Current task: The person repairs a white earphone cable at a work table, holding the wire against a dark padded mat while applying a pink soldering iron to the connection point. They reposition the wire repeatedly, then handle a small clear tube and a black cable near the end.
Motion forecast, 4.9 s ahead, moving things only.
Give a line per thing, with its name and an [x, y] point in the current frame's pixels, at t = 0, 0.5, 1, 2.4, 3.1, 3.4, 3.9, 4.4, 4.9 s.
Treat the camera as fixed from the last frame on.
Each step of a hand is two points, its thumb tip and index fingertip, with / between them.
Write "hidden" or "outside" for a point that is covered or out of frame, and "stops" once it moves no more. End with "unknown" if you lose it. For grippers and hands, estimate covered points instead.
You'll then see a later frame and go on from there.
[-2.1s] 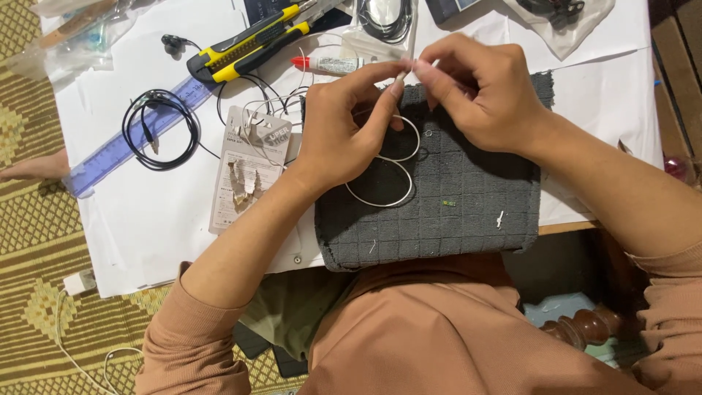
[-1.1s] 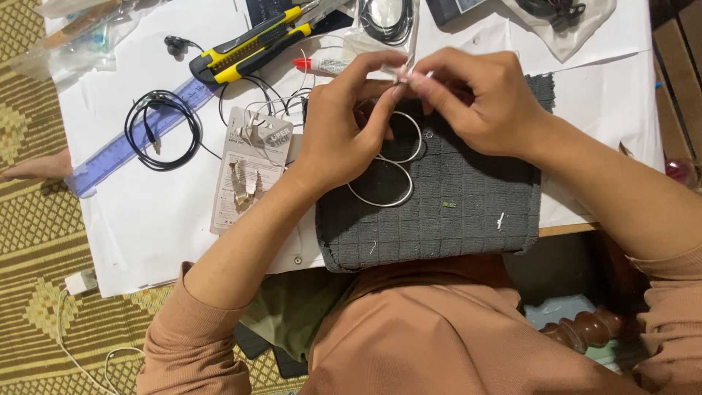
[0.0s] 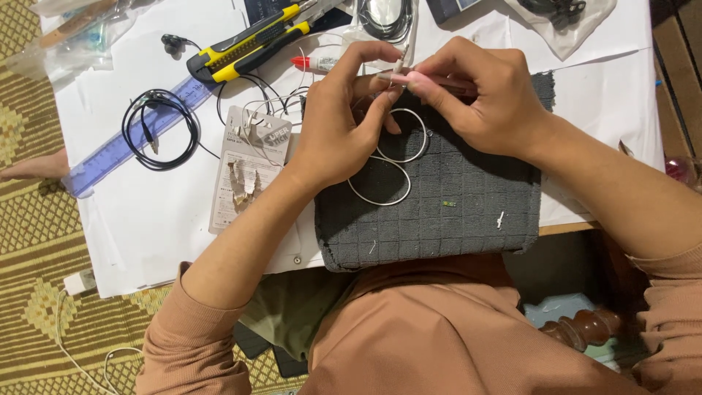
white earphone cable: [395, 151] [395, 149] [392, 150] [362, 142] [381, 144] [387, 148] stops
pink pen-shaped tool: [434, 82] [433, 78] [432, 75] [454, 15] [450, 32] [457, 41] [455, 55] [457, 44] [455, 57]
left hand: [388, 100]/[396, 54] [390, 97]/[393, 54] [389, 91]/[386, 56] [398, 61]/[401, 88] [399, 71]/[409, 85] [404, 72]/[409, 86] [406, 79]/[408, 90] [403, 84]/[417, 68] [406, 82]/[419, 72]
right hand: [413, 80]/[422, 77] [417, 76]/[424, 73] [415, 74]/[423, 67] outside/[442, 45] [439, 13]/[429, 51] [424, 35]/[425, 64] [417, 53]/[418, 67] [409, 75]/[423, 55] [414, 65]/[415, 55]

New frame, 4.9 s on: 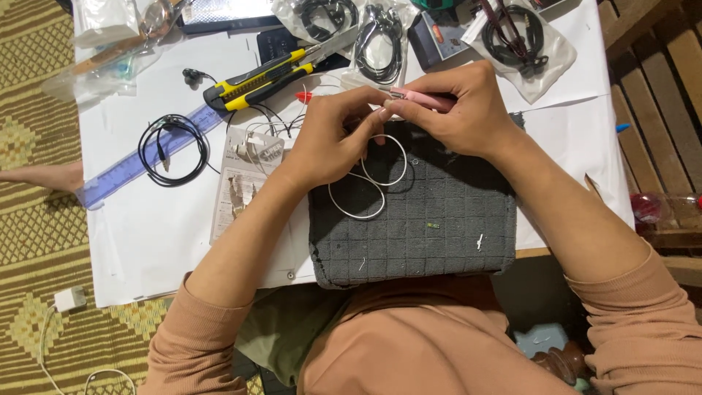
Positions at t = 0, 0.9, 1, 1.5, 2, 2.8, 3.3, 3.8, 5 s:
left hand: [386, 116]/[397, 110] [383, 118]/[391, 106] [382, 116]/[393, 106] [386, 114]/[387, 113] [392, 124]/[388, 124] [393, 122]/[401, 71] [395, 116]/[400, 86] [393, 116]/[397, 87] [391, 119]/[395, 101]
right hand: [393, 105]/[394, 98] [397, 113]/[393, 99] [397, 112]/[394, 98] [396, 109]/[398, 103] [395, 111]/[399, 108] [396, 101]/[395, 109] [399, 98]/[407, 120] [397, 91]/[415, 129] [397, 109]/[408, 110]

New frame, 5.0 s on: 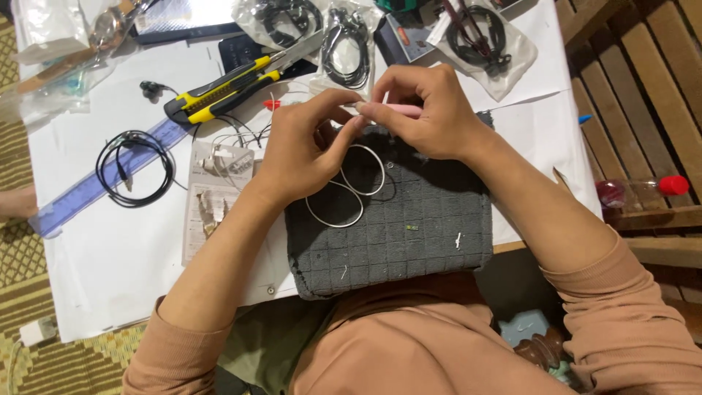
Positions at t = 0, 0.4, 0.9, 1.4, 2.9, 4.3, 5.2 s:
white earphone cable: [350, 179] [349, 181] [351, 181] [350, 180] [350, 169] [353, 161] [354, 161]
pink pen-shaped tool: [393, 110] [395, 110] [395, 105] [386, 105] [384, 104] [380, 101] [371, 109]
left hand: [358, 123]/[361, 104] [359, 130]/[360, 108] [356, 131]/[353, 121] [361, 123]/[360, 113] [359, 115]/[344, 124] [341, 107]/[293, 33] [340, 109]/[301, 33]
right hand: [364, 111]/[375, 112] [364, 109]/[369, 118] [364, 102]/[369, 112] [369, 91]/[369, 114] [369, 91]/[364, 107] [363, 101]/[355, 87] [357, 112]/[350, 100]

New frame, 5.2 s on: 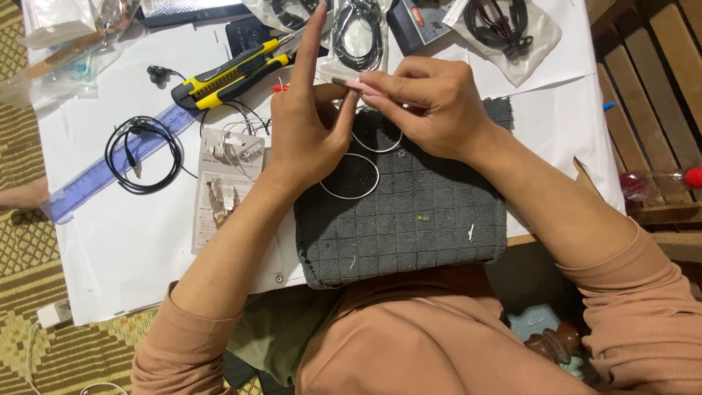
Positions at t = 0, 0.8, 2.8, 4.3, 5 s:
white earphone cable: [363, 148] [362, 147] [352, 148] stops
pink pen-shaped tool: [382, 93] [396, 83] [381, 86] [405, 74] [393, 83]
left hand: [349, 93]/[309, 10] [349, 94]/[315, 12] [339, 99]/[345, 74] [344, 82]/[344, 89] [350, 85]/[345, 91]
right hand: [367, 96]/[360, 83] [375, 78]/[368, 63] unknown

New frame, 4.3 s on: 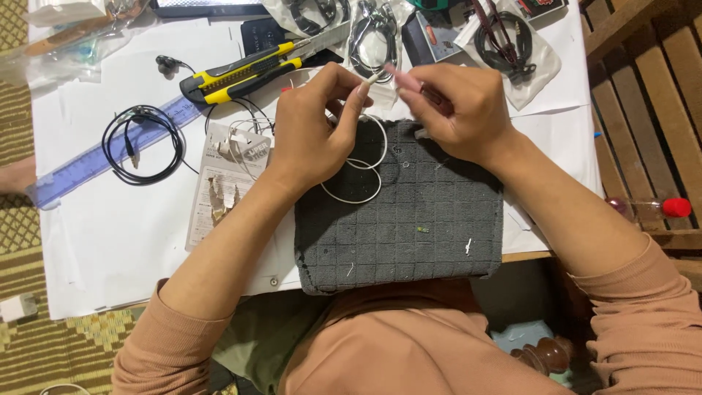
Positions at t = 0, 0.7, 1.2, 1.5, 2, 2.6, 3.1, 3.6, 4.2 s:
pink pen-shaped tool: [420, 89] [408, 97] [405, 97] [407, 94] [406, 98] [405, 101] [403, 104] [410, 97] [405, 102]
left hand: [363, 91]/[362, 98] [368, 94]/[363, 100] [366, 95]/[363, 101] [367, 96]/[362, 101] [367, 94]/[362, 100] [359, 88]/[357, 93] [355, 81]/[352, 83] [352, 89]/[355, 75] [358, 91]/[345, 30]
right hand: [401, 88]/[402, 84] [392, 95]/[388, 89] [392, 96]/[386, 89] [391, 96]/[387, 91] [391, 99]/[388, 91] [394, 100]/[393, 95] [394, 104]/[394, 99] [398, 96]/[400, 92] [393, 98]/[393, 97]

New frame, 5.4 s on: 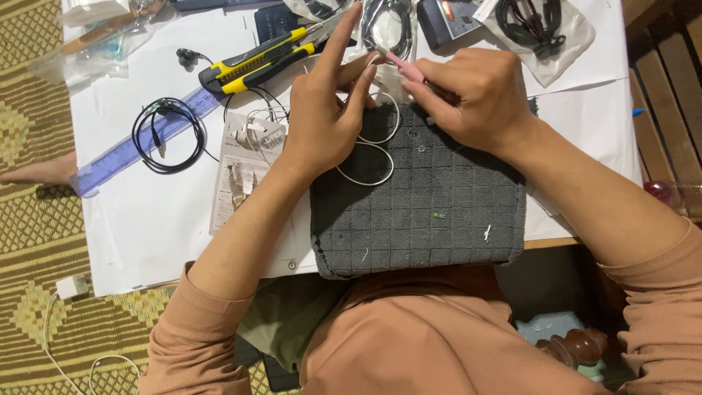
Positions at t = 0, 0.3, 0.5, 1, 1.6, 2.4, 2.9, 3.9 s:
white earphone cable: [372, 139] [371, 143] [367, 153] [368, 150] [368, 150] [378, 150] [385, 148] [396, 129]
pink pen-shaped tool: [421, 79] [444, 54] [447, 54] [428, 88] [443, 74] [483, 47] [407, 99] [442, 78]
left hand: [371, 74]/[352, 5] [382, 85]/[367, 21] [369, 80]/[371, 46] [368, 80]/[371, 78] [386, 89]/[389, 88] [396, 101]/[396, 102] [382, 96]/[401, 83] [386, 101]/[382, 48]
right hand: [409, 75]/[406, 73] [425, 49]/[430, 59] [430, 49]/[437, 59] [412, 80]/[430, 92] [410, 101]/[443, 95] [451, 34]/[476, 64] [399, 97]/[417, 102] [437, 74]/[453, 100]

